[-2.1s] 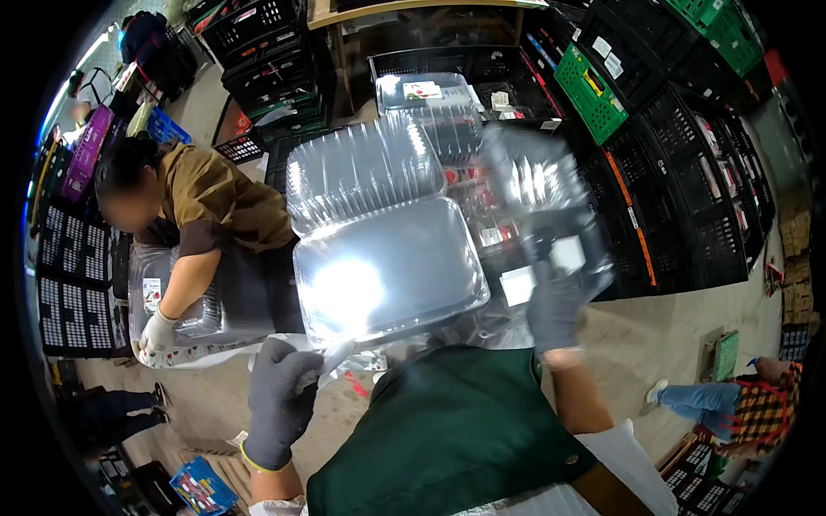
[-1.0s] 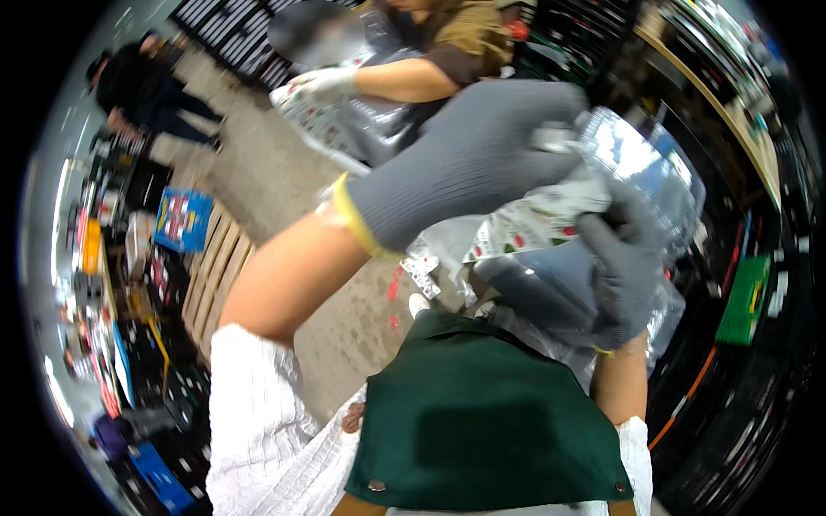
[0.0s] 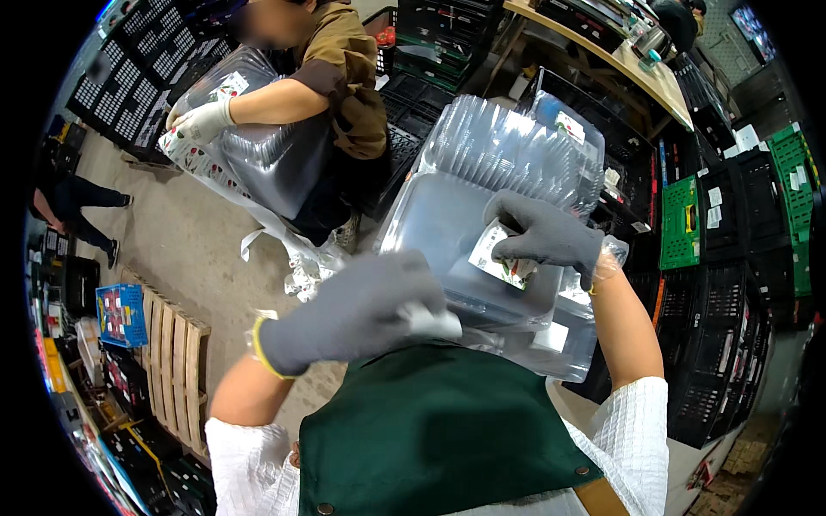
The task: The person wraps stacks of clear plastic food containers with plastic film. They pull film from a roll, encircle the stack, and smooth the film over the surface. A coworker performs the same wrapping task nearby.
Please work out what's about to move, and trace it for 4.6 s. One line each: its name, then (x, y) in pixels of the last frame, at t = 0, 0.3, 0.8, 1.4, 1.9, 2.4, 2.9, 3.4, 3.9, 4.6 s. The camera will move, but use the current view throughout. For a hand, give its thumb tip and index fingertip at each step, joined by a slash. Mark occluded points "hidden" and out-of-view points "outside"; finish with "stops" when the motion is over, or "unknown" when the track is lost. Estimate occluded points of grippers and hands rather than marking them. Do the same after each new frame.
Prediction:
strip of printed sticker labels: (429, 322) (366, 318) (391, 322) (476, 351) (476, 307) (464, 282) (442, 317) (448, 306) (470, 338) (449, 287)
clear plastic clamshell containers: (490, 213) (490, 213) (490, 213) (488, 219) (508, 205) (508, 205) (493, 203) (487, 212) (497, 215) (500, 204)
white sticker with vegetable print: (501, 255) (465, 253) (518, 216) stops
left hand: (412, 321)/(436, 308) (481, 334)/(480, 324) (493, 348)/(502, 333) (470, 361)/(469, 348) (468, 290)/(469, 287) (455, 257)/(454, 249) (457, 327)/(430, 309) (463, 314)/(446, 296) (451, 330)/(471, 320) (428, 268)/(424, 258)
right hand: (502, 251)/(498, 228) (488, 254)/(473, 217) (570, 289)/(568, 296) (563, 294)/(559, 302) (556, 295)/(534, 259) (492, 289)/(494, 267) (489, 235)/(482, 218) (558, 299)/(562, 289) (573, 297)/(566, 279) (494, 297)/(491, 282)

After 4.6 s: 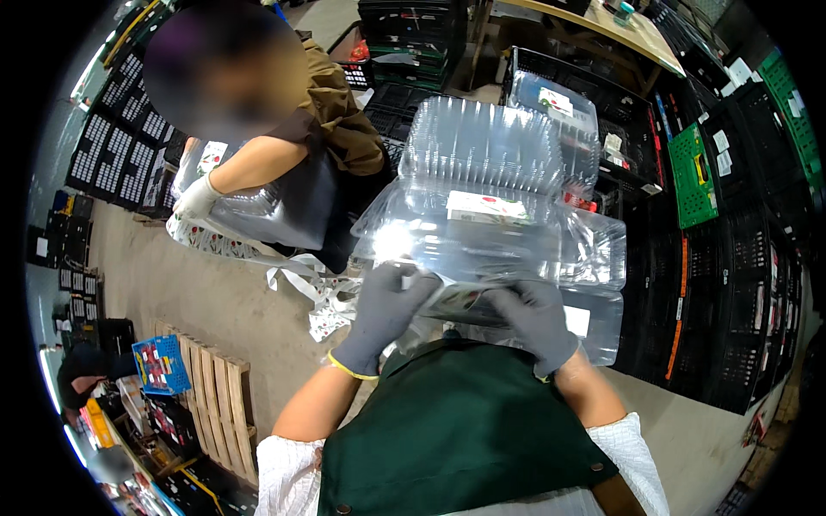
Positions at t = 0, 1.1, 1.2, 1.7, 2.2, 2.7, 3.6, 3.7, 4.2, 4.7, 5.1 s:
strip of printed sticker labels: (445, 294) (455, 312) (456, 309) (451, 318) (444, 317) (476, 336) (442, 323) (434, 325) (439, 326) (456, 349) (412, 314)
clear plastic clamshell containers: (475, 196) (475, 196) (475, 196) (475, 196) (480, 208) (481, 209) (476, 202) (481, 204) (479, 209) (485, 202) (705, 216)
white sticker with vegetable print: (488, 206) (488, 206) (488, 206) (488, 206) (488, 206) (488, 206) (488, 206) (488, 206) (488, 206) (497, 211) (671, 260)
white sticker with vegetable print: hidden hidden hidden (580, 341) (563, 348) (627, 328) (473, 251) (473, 251) hidden hidden hidden
left hand: (422, 279)/(418, 270) (439, 298)/(448, 289) (439, 295)/(445, 285) (416, 298)/(409, 290) (420, 317)/(413, 304) (480, 339)/(451, 333) (432, 327)/(423, 313) (427, 329)/(414, 318) (422, 335)/(415, 326) (445, 349)/(458, 333) (403, 318)/(405, 304)
right hand: (491, 297)/(487, 282) (475, 332)/(469, 300) (472, 329)/(468, 301) (596, 322)/(592, 321) (583, 327)/(579, 325) (645, 302)/(633, 305) (516, 263)/(502, 250) (547, 290)/(538, 268) (573, 294)/(566, 285) (576, 258)/(561, 242) (668, 329)/(688, 303)

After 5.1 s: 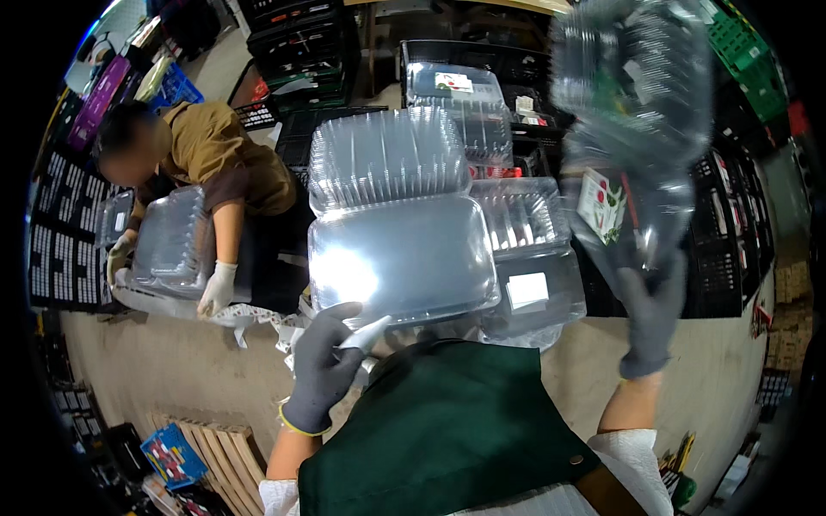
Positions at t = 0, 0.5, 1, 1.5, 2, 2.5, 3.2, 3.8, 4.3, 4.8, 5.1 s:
strip of printed sticker labels: (365, 335) (323, 349) (327, 348) (320, 340) (330, 354) (377, 361) (413, 367) (381, 317) (383, 341) (394, 337) (410, 355)
clear plastic clamshell containers: (630, 148) (529, 253) stops
white sticker with vegetable print: hidden hidden hidden (270, 389) (357, 278) (375, 231) stops
left hand: (359, 342)/(355, 329) (316, 353)/(310, 341) (315, 344)/(319, 331) (294, 340)/(291, 348) (320, 359)/(316, 343) (359, 358)/(374, 335) (407, 359)/(408, 348) (355, 315)/(346, 315) (380, 341)/(377, 330) (383, 340)/(392, 319) (389, 356)/(412, 336)
right hand: (626, 271)/(639, 238) (489, 305)/(500, 291) (344, 364)/(330, 319) (367, 328)/(364, 306) (405, 270)/(382, 245) (507, 259)/(507, 248) (529, 250)/(505, 249) (432, 286)/(428, 284) (394, 251)/(387, 225) (498, 267)/(505, 257) (524, 253)/(507, 265)

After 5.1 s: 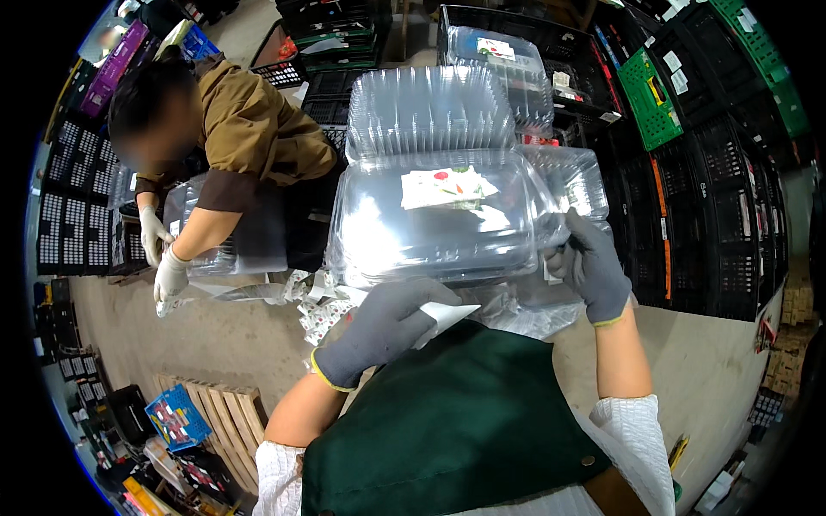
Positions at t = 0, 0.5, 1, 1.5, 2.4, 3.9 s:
strip of printed sticker labels: (445, 316) (421, 271) (415, 289) (432, 285) (423, 273) (402, 298)
clear plastic clamshell containers: (436, 174) (430, 162) (430, 156) (436, 170) (432, 166) (428, 158)
left hand: (423, 316)/(449, 296) (398, 259)/(396, 256) (419, 298)/(423, 281) (420, 289)/(430, 274) (407, 263)/(412, 245) (392, 279)/(406, 246)
right hand: (567, 220)/(548, 230) (469, 258)/(463, 242) (444, 214)/(432, 190) (545, 247)/(546, 224) (450, 286)/(445, 271) (463, 230)/(446, 209)

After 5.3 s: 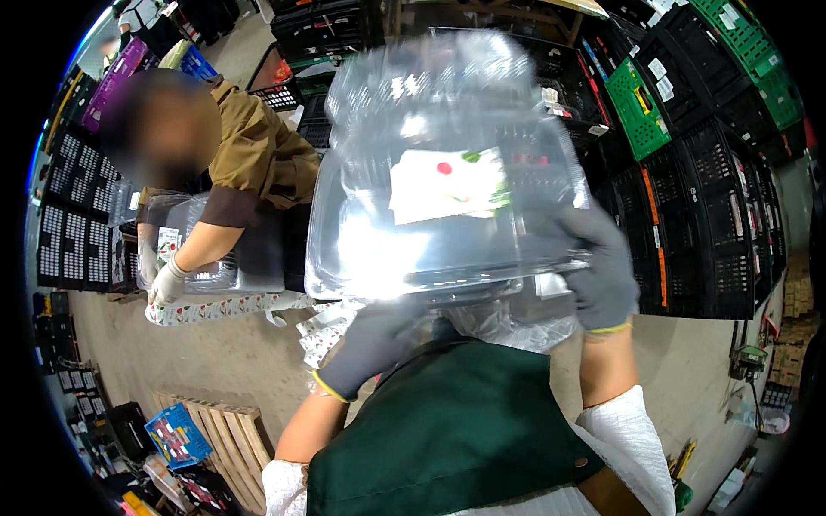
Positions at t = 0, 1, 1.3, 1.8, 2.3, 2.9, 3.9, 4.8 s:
strip of printed sticker labels: (338, 322) (405, 299) (393, 300) (408, 323) (400, 347) (383, 286) (317, 309) (312, 311)
clear plastic clamshell containers: (445, 168) (562, 242) stops
white sticker with vegetable print: hidden hidden (405, 316) (426, 241) (431, 210) stops
left hand: (404, 328)/(424, 305) (378, 298)/(381, 290) (358, 297)/(348, 308) (386, 330)/(394, 321) (377, 346)/(387, 335) (354, 269)/(360, 264) (298, 317)/(301, 302) (303, 320)/(304, 308)
right hand: (559, 251)/(561, 201) (442, 323)/(432, 282) (437, 296)/(430, 279) (435, 247)/(415, 221) (528, 249)/(524, 253) (400, 309)/(391, 278) (429, 286)/(419, 276) (497, 223)/(487, 206)

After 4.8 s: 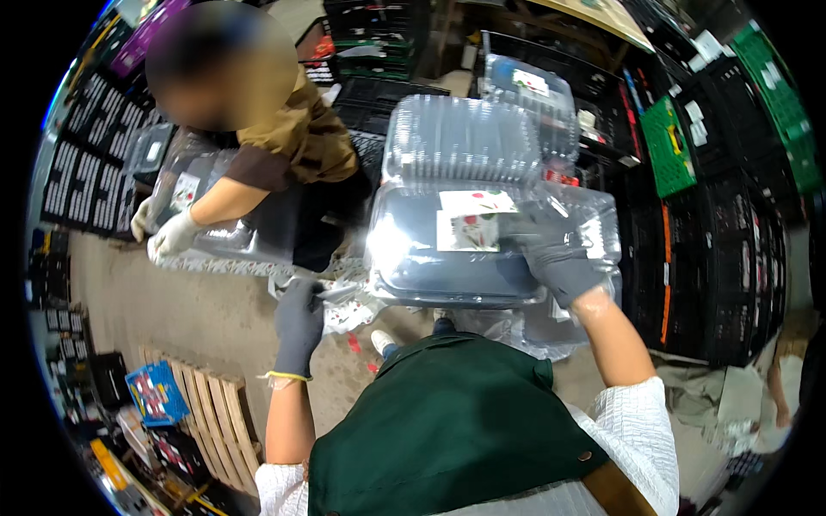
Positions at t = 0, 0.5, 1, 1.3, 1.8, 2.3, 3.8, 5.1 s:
strip of printed sticker labels: (323, 292) (381, 322) (381, 322) (381, 322) (381, 322) (381, 322) (381, 322) hidden
clear plastic clamshell containers: (587, 258) (587, 258) (587, 258) (587, 258) (587, 258) (611, 291) (576, 199) (618, 200)
clear plastic clamshell containers: (462, 193) (468, 206) (486, 209) (507, 211) (503, 75) (605, 193) (622, 205) (650, 210)
white sticker with vegetable print: (478, 203) (478, 203) (478, 203) (469, 159) (452, 80) (561, 206) (601, 252) hidden
left hand: (314, 300)/(317, 289) (364, 282)/(366, 254) (382, 299)/(345, 246) (386, 203)/(390, 169) (411, 135)/(426, 119) (580, 256)/(579, 257) (576, 208)/(540, 157) (226, 232)/(260, 211)
right hand: (527, 235)/(520, 217) (552, 272)/(548, 259) (545, 276)/(531, 252) (539, 214)/(521, 190) (553, 351)/(563, 330) (527, 359)/(525, 344) (496, 370)/(483, 357) (624, 291)/(605, 264)

